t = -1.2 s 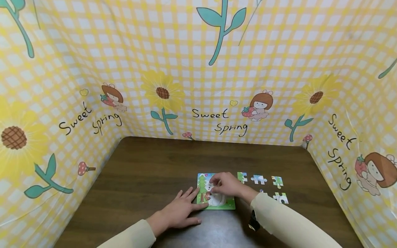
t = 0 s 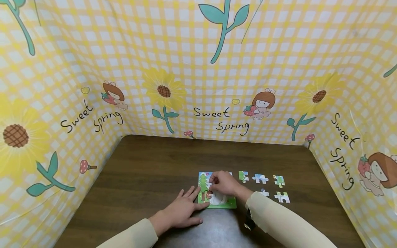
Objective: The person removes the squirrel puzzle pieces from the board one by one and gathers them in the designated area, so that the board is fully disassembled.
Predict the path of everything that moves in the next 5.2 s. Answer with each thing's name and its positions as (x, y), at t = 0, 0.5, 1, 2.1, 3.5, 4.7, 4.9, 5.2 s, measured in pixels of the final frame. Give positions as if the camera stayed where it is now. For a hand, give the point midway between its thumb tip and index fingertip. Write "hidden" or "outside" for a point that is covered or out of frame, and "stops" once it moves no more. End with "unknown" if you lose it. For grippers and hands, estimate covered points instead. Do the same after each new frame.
green and white puzzle piece with tree and acorn: (205, 187) (206, 186) (218, 184) (244, 195) hidden hidden hidden hidden
right hand: (203, 185) (203, 184) (213, 179) (239, 190) (222, 194) (219, 196) stops

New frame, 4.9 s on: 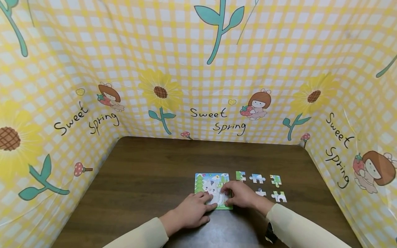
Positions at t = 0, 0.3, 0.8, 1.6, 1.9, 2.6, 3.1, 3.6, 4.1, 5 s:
green and white corner puzzle piece: (225, 201) (225, 200) (226, 197) (271, 205) (283, 213) (284, 215) stops
left hand: (208, 211) (209, 211) (208, 211) (198, 212) stops
right hand: (216, 197) (216, 197) (219, 191) (262, 196) (273, 205) (273, 207) (273, 205) (243, 190) (212, 191) (205, 195)

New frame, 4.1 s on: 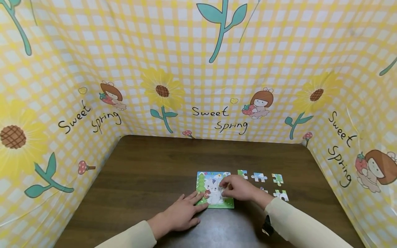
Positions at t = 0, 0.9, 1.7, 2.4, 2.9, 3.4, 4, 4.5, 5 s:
white squirrel body puzzle piece: (216, 201) (215, 200) (214, 198) (241, 192) (263, 206) (267, 213) stops
right hand: (213, 189) (207, 194) (207, 194) (234, 188) (257, 200) (258, 208) (259, 208) (245, 196) (210, 190)

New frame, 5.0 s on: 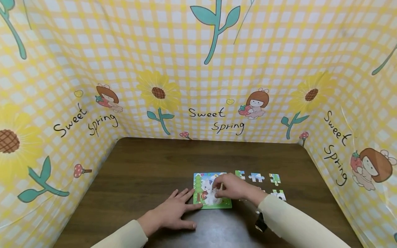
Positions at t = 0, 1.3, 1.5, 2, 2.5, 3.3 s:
green corner puzzle piece with tree trunk: (199, 201) (200, 200) (201, 199) (227, 197) (248, 208) hidden
right hand: (207, 191) (196, 195) (197, 192) (221, 189) (239, 200) unknown

